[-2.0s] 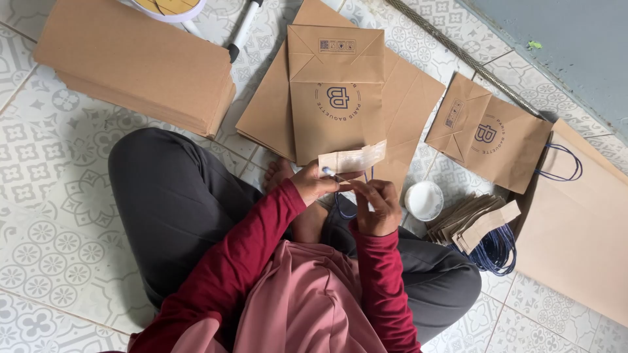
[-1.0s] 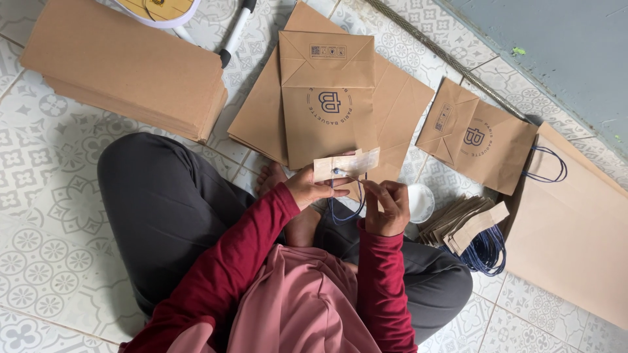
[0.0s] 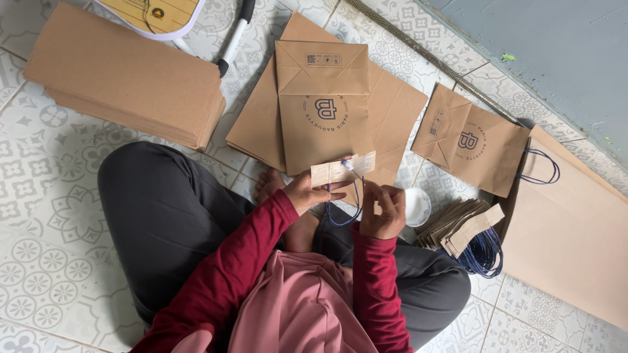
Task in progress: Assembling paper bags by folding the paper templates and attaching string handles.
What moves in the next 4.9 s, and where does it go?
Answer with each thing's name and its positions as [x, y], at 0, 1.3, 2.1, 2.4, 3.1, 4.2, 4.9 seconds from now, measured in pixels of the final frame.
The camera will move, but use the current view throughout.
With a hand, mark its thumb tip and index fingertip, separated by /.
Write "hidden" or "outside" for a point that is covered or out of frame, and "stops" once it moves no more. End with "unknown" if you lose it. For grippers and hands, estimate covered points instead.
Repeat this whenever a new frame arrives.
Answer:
paper strip with blue string handle: [343, 171] [336, 161] [332, 153] [361, 161] [456, 163] [431, 197] [341, 179]
paper strip with blue string handle: hidden hidden [348, 170] [338, 155] [314, 121] stops
thin glue brush: [357, 173] [424, 192] [415, 222] stops
left hand: [334, 199]/[349, 159] [328, 190]/[335, 153] [332, 185]/[333, 153] [346, 199]/[351, 173] [307, 148]/[304, 136] [321, 176]/[329, 154] [324, 146]/[329, 143]
right hand: [371, 187]/[366, 184] [426, 205]/[430, 199] [323, 205]/[336, 189] [370, 192]/[374, 183] [438, 197]/[443, 193] [414, 202]/[411, 203] [368, 195]/[370, 190]

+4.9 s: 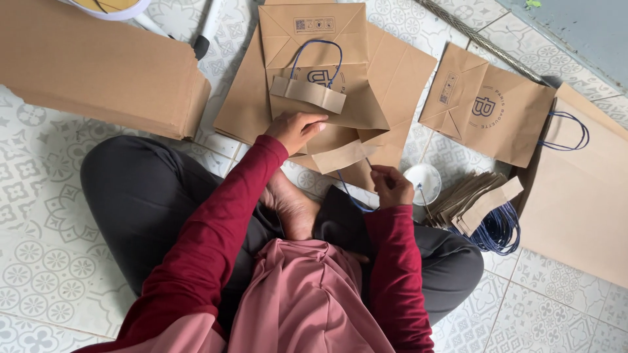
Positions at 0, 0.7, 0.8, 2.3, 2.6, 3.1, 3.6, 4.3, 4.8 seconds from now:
paper strip with blue string handle: [342, 158] [332, 147] [331, 145] [338, 161] [340, 165] [341, 169] [341, 169] [336, 169] [334, 176]
left hand: [322, 123]/[328, 119] [324, 122]/[329, 121] [325, 123]/[329, 122] [312, 144]/[320, 155] [308, 163]/[321, 146] [308, 155]/[313, 136] [308, 159]/[312, 151] [312, 153]/[311, 133] [309, 151]/[309, 130]
right hand: [373, 173]/[374, 167] [370, 163]/[370, 158] [367, 162]/[368, 157] [352, 164]/[349, 159] [351, 163]/[348, 160] [351, 162]/[347, 160] [352, 164]/[348, 160] [349, 170]/[343, 150] [335, 169]/[322, 159]

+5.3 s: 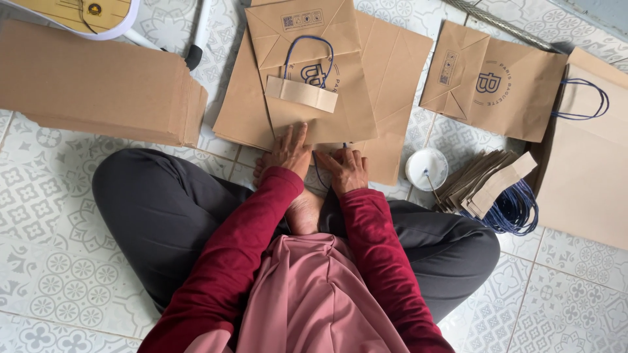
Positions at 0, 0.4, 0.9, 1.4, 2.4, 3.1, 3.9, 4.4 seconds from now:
left hand: [306, 149]/[303, 125] [310, 154]/[309, 139] [309, 151]/[305, 149] [309, 151]/[305, 147] [311, 153]/[313, 138] [320, 157]/[322, 142] [337, 155]/[331, 127] [334, 168]/[326, 132]
right hand: [332, 161]/[322, 156] [352, 155]/[349, 142] [350, 156]/[345, 145] [352, 156]/[345, 144] [350, 156]/[346, 143] [339, 147]/[341, 127] [333, 159]/[332, 132] [341, 143]/[340, 125]

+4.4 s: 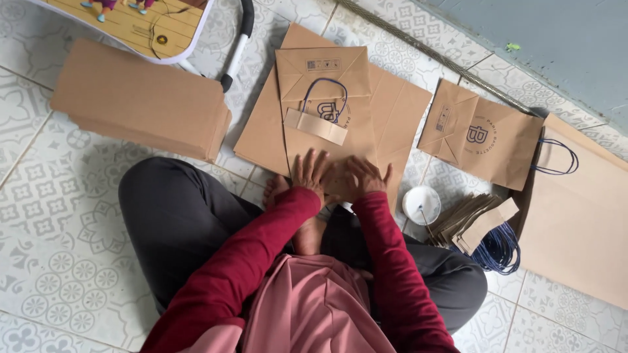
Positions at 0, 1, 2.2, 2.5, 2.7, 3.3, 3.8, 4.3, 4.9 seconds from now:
paper strip with blue string handle: [316, 125] [316, 125] [333, 143] [346, 186] [352, 188] [375, 182] [382, 196] [378, 194] [375, 192]
thin glue brush: [425, 219] [425, 219] [425, 219] [425, 219] [425, 219] [425, 219] [422, 219] [413, 221] [417, 202]
left hand: [340, 197]/[335, 164] [330, 197]/[333, 170] [339, 180]/[328, 158] [346, 180]/[347, 179] [357, 182]/[357, 182] [361, 193]/[366, 189] [367, 203]/[372, 198] [364, 201]/[368, 193] [360, 204]/[362, 192]
right hand: [347, 176]/[347, 160] [324, 186]/[334, 158] [344, 167]/[349, 169] [351, 215]/[356, 213] [358, 215]/[363, 212] [374, 215]/[379, 208] [426, 229]/[427, 226] [418, 226]/[416, 224] [428, 214]/[430, 212]

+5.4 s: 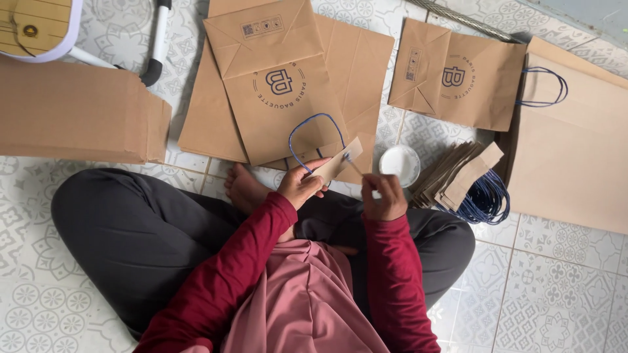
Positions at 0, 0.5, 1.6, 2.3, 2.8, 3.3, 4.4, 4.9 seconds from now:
thin glue brush: [354, 167] [350, 167] [353, 167] [341, 179] [340, 181] [341, 178] [329, 179] [323, 182]
left hand: [321, 181]/[328, 162] [314, 181]/[323, 162] [312, 181]/[321, 164] [313, 179]/[321, 161] [312, 177]/[318, 160] [312, 176]/[318, 158] [300, 150]/[323, 154] [302, 153]/[321, 159]
right hand: [367, 178]/[365, 176] [364, 179]/[359, 178] [367, 178]/[365, 177] [354, 185]/[351, 186] [352, 187]/[350, 188] [355, 186]/[352, 187] [340, 187]/[337, 186] [336, 188]/[333, 187]

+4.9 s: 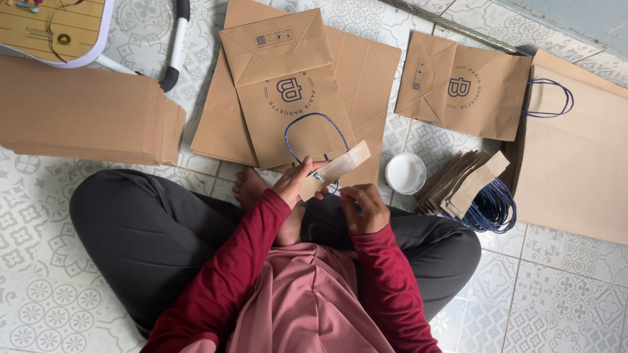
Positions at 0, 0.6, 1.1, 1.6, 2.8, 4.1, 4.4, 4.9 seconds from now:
paper strip with blue string handle: [333, 170] [332, 168] [333, 167] [331, 168] [330, 164] [333, 165] [332, 164] [328, 157]
thin glue brush: [331, 184] [345, 173] [349, 171] [340, 177] [338, 182] [323, 189] [328, 181] [315, 187]
left hand: [310, 156]/[328, 163] [315, 156]/[329, 161] [316, 155]/[331, 160] [308, 155]/[325, 158] [309, 153]/[325, 157] [308, 154]/[324, 156] [308, 152]/[327, 152] [302, 149]/[326, 146]
right hand: [343, 191]/[340, 190] [359, 182]/[355, 181] [364, 181]/[360, 179] [357, 185]/[354, 185] [353, 189]/[350, 188] [338, 191]/[336, 191] [342, 187]/[343, 186] [327, 195]/[326, 194]

